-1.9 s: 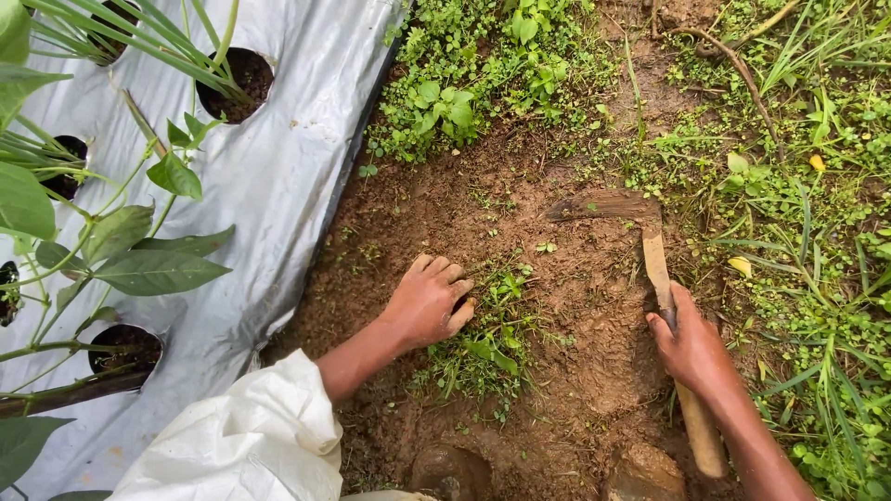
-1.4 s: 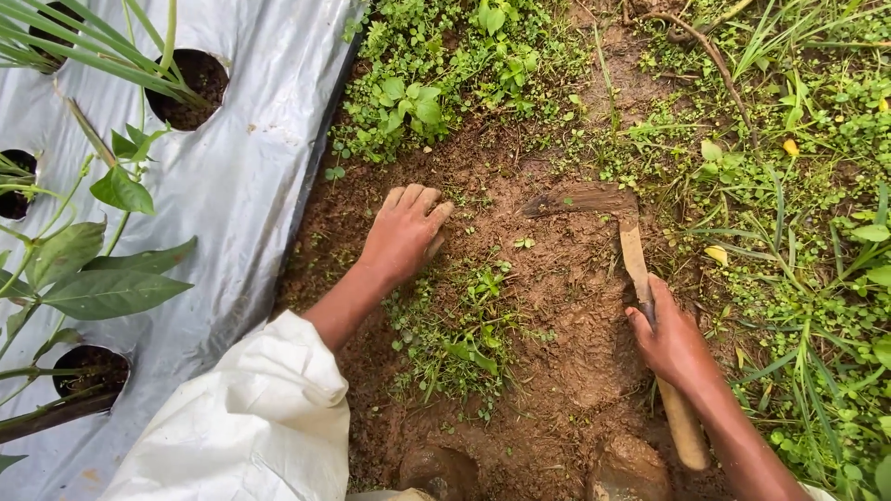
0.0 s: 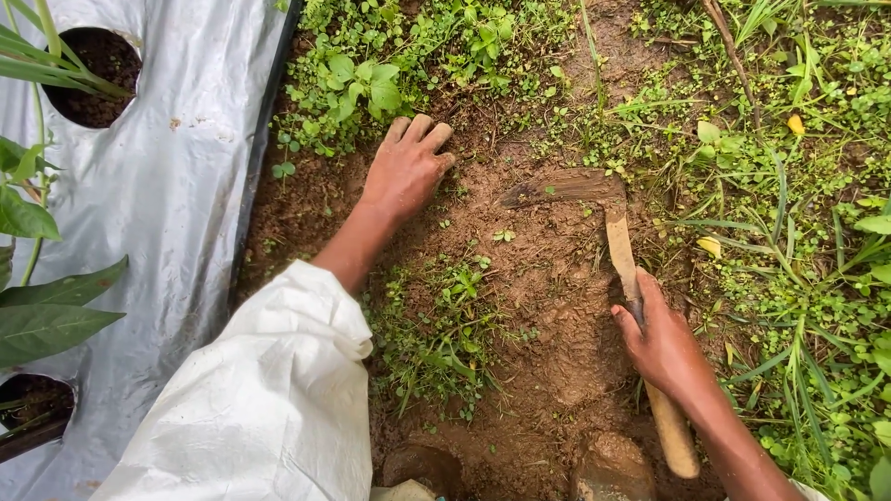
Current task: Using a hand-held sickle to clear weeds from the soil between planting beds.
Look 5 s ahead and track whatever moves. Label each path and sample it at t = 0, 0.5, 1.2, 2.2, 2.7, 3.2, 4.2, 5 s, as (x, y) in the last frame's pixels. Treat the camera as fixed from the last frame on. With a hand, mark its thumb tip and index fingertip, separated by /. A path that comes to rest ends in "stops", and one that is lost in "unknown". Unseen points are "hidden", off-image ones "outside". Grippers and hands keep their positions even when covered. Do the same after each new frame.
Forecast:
sickle with wooden handle: (622, 257) (620, 256) (619, 256) (549, 247) (502, 324) (564, 261) (870, 141) (522, 114)
pile of uprooted weeds: (436, 338) (436, 338) (436, 338) (440, 338) (433, 340) (412, 314) stops
left hand: (418, 166)/(438, 165) (411, 151)/(414, 152) (392, 194)/(411, 192) (396, 337)/(397, 294) (397, 354)/(390, 297) (393, 330)/(396, 288) (350, 87)/(337, 110) (345, 109)/(350, 100)
right hand: (618, 322)/(633, 287) (614, 318)/(635, 287) (612, 317)/(633, 286) (545, 312)/(565, 266) (515, 379)/(519, 330) (569, 321)/(589, 271) (798, 240)/(841, 179) (497, 162)/(501, 135)

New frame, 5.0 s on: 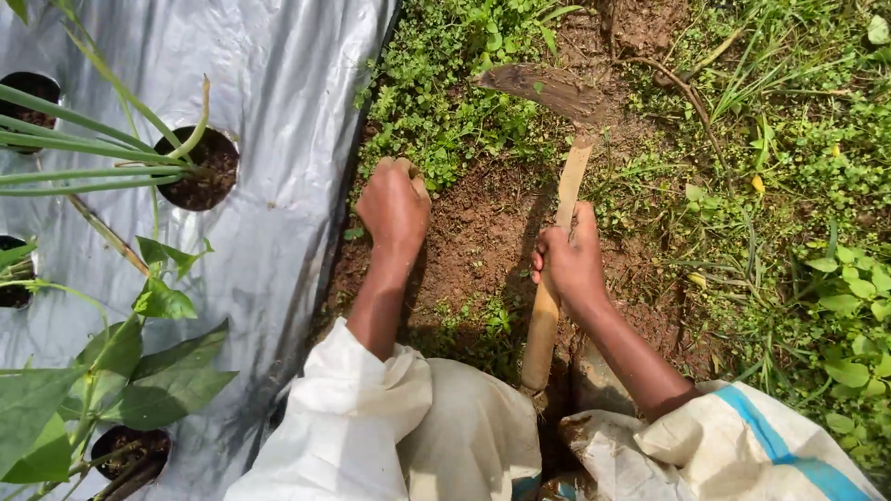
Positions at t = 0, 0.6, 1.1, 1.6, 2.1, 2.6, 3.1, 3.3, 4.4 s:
sickle with wooden handle: (567, 199) (563, 209) (533, 218) (517, 228) (518, 228) (521, 236) (535, 224) (531, 222) (511, 268)
left hand: (409, 186)/(413, 178) (411, 193)/(415, 184) (410, 196)/(413, 187) (411, 199)/(412, 190) (412, 201)/(413, 192) (412, 209)/(413, 201) (412, 217)/(414, 209) (415, 217)/(418, 209) (438, 250)/(425, 240)
right hand: (548, 236)/(549, 214) (534, 249)/(536, 230) (519, 263)/(519, 246) (514, 268)/(513, 251) (519, 263)/(513, 245) (522, 275)/(518, 259) (530, 260)/(524, 241) (519, 260)/(519, 237) (503, 298)/(517, 281)

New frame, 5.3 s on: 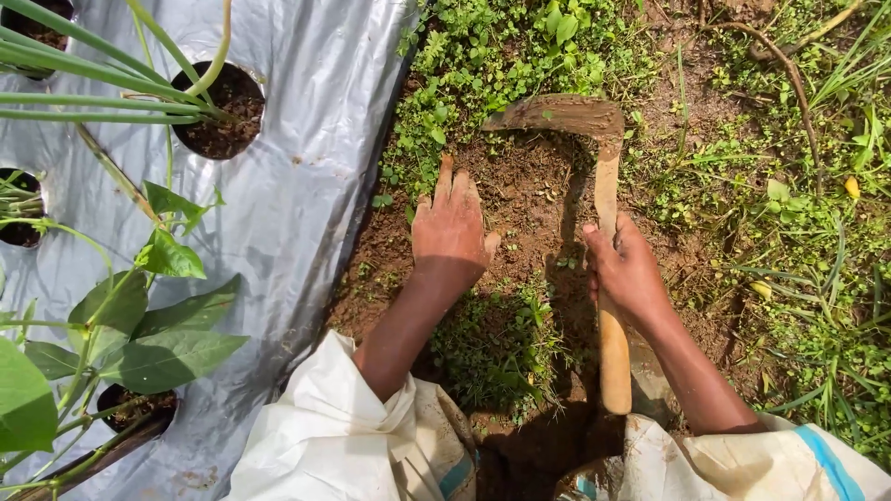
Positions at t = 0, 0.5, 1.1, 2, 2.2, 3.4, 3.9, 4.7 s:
sickle with wooden handle: (607, 206) (555, 194) (583, 165) (581, 178) (568, 175) (630, 171) (586, 161) (578, 186)
left hand: (483, 251)/(469, 190) (490, 249)/(472, 208) (481, 257)/(466, 221) (477, 272)/(474, 239) (470, 265)/(467, 241) (507, 284)/(512, 256) (404, 215)/(412, 190) (408, 231)/(400, 207)
right hand: (597, 236)/(593, 231) (564, 192)/(563, 216) (581, 185)/(584, 208) (578, 212)/(591, 229) (575, 203)/(577, 220) (626, 200)/(629, 211) (591, 192)/(585, 203) (580, 212)/(584, 219)

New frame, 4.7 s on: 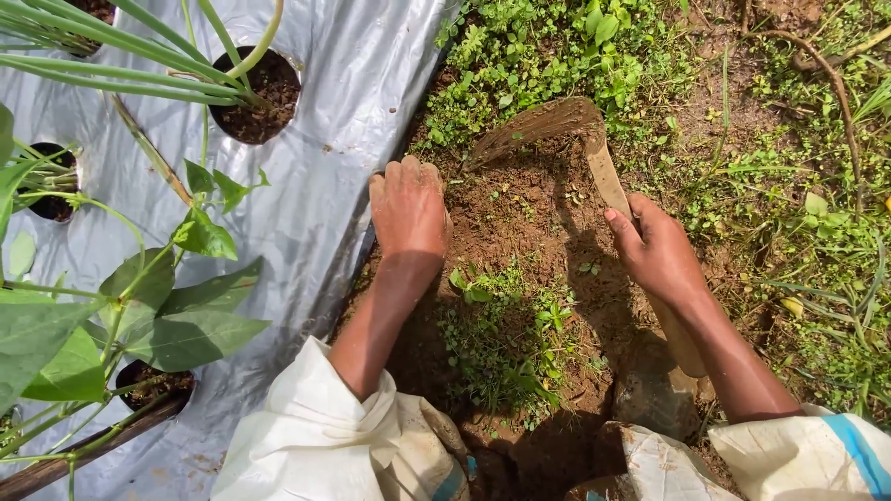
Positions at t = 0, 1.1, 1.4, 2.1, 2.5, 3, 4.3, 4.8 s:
sickle with wooden handle: (610, 188) (579, 178) (560, 234) (636, 200) (581, 181) (568, 175) (591, 152) (579, 176)
left hand: (432, 225)/(426, 201) (402, 184)/(407, 165) (445, 242)/(449, 243) (483, 259)/(485, 211) (437, 157)/(460, 108) (423, 142)/(441, 127) (429, 140)/(423, 146) (434, 153)/(436, 155)
right hand: (610, 214)/(613, 222) (575, 210)/(568, 216) (580, 266)/(590, 244) (644, 233)/(648, 231) (576, 214)/(562, 213) (560, 205)/(553, 213) (575, 190)/(560, 188) (564, 208)/(551, 210)

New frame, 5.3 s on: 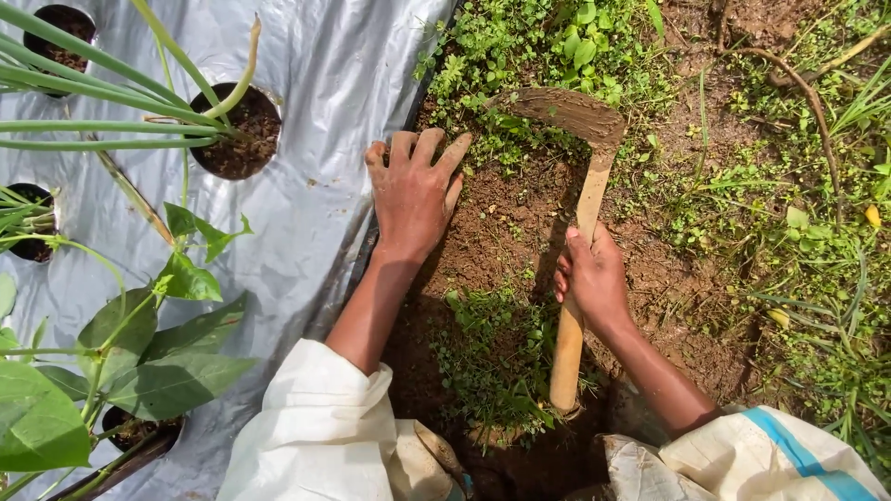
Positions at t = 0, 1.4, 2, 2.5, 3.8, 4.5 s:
sickle with wooden handle: (592, 202) (596, 198) (611, 197) (628, 164) (569, 177) (540, 220)
left hand: (455, 176)/(462, 151) (427, 165)/(442, 169) (426, 176)/(438, 179) (434, 181)/(440, 186) (437, 209)/(439, 208) (439, 211)/(441, 206)
right hand: (577, 235)/(563, 237) (588, 226)/(576, 229) (585, 225)/(572, 220) (603, 195)/(587, 205) (567, 207)/(562, 222) (556, 256)/(552, 258)

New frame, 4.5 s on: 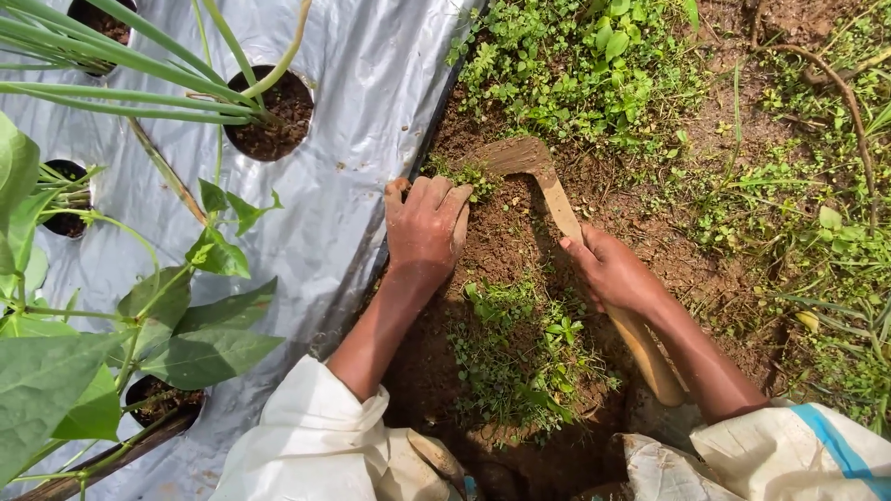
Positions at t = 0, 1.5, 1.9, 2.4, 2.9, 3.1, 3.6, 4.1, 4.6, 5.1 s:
sickle with wooden handle: (562, 216) (661, 231) (661, 233) (672, 250) (733, 276) (823, 296) outside outside outside outside
left hand: (462, 203)/(464, 198) (440, 185)/(454, 144) (454, 173)/(437, 168) (429, 221)/(471, 198) (508, 320)/(512, 313) (564, 303)/(535, 285) (656, 315)/(652, 270) (698, 286)/(703, 244) (576, 353)/(581, 311) outside
right hand: (578, 252)/(572, 255) (665, 259)/(684, 240) (668, 262)/(685, 241) (680, 284)/(698, 262) (737, 315)/(756, 291) (806, 326)/(801, 315) outside outside outside outside

